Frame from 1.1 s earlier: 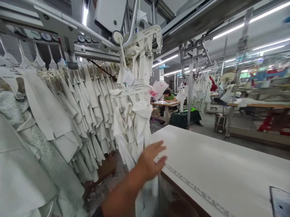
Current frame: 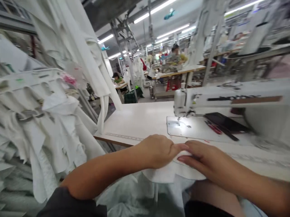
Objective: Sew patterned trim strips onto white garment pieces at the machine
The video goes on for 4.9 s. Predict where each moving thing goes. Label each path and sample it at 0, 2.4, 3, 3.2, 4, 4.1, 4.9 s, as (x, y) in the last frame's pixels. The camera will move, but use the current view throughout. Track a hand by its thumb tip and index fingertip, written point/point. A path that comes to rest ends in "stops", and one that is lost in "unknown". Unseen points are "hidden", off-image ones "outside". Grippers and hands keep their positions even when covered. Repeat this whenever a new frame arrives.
white garment piece with patterned trim: (163, 178) (166, 148) (165, 148) (165, 143) (169, 149) (171, 144) (168, 142)
left hand: (183, 148)/(173, 155) (162, 129)/(164, 129) (166, 142)/(171, 140) (161, 131)/(164, 132) (174, 135)/(177, 137) (175, 133)/(176, 135) (175, 131)/(173, 134)
right hand: (181, 157)/(178, 156) (185, 157)/(186, 150) (172, 145)/(171, 147) (171, 151)/(170, 140) (198, 175)/(195, 179) (185, 138)/(181, 136) (177, 134)/(178, 131)

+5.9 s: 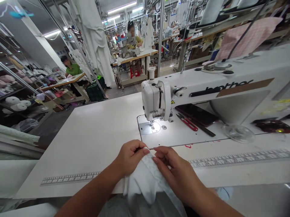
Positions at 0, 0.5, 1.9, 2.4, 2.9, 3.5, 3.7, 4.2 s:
white garment piece with patterned trim: (145, 180) (145, 180) (150, 173) (150, 162) (152, 161) (151, 163) (150, 165) (149, 166)
left hand: (148, 149)/(147, 153) (147, 149)/(149, 150) (150, 138)/(156, 137) (149, 133)/(152, 137) (149, 133)/(153, 135) (151, 132)/(154, 135) (151, 132)/(154, 135) (149, 129)/(151, 131)
right hand: (157, 158)/(154, 152) (159, 157)/(156, 153) (160, 160)/(157, 146) (157, 151)/(156, 140) (157, 152)/(155, 139) (157, 153)/(156, 138) (156, 153)/(156, 138) (154, 148)/(154, 136)

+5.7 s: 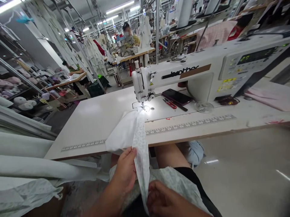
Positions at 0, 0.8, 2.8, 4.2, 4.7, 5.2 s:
white garment piece with patterned trim: (131, 136) (131, 140) (140, 134) (137, 137) (137, 137) (138, 134)
left hand: (138, 146)/(140, 149) (155, 185)/(148, 168) (141, 110)/(142, 111) (151, 131)/(143, 116) (149, 125)/(147, 115) (150, 123)/(148, 117)
right hand: (154, 212)/(148, 197) (149, 182)/(156, 189) (164, 153)/(163, 160) unknown

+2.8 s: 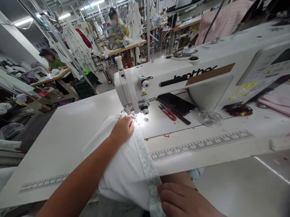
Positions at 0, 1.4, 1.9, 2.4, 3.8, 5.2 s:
white garment piece with patterned trim: (129, 163) (124, 167) (126, 167) (127, 163) (117, 147) (122, 143)
left hand: (130, 122)/(132, 124) (143, 157)/(133, 131) (141, 146)/(139, 131) (142, 143)/(140, 133) (144, 153)/(144, 144) (127, 122)/(129, 123)

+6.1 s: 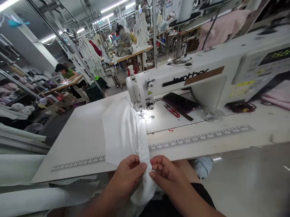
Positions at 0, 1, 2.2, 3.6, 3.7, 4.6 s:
white garment piece with patterned trim: (127, 136) (127, 137) (124, 139) (125, 126) (126, 127) (128, 128)
left hand: (147, 162)/(145, 167) (134, 163)/(132, 170) (135, 174)/(138, 172) (161, 143)/(161, 148) (168, 149)/(168, 152) (155, 153)/(148, 133)
right hand: (149, 169)/(149, 165) (152, 148)/(143, 150) (136, 162)/(132, 167) (165, 149)/(167, 139) (167, 159)/(169, 148) (170, 165)/(158, 163)

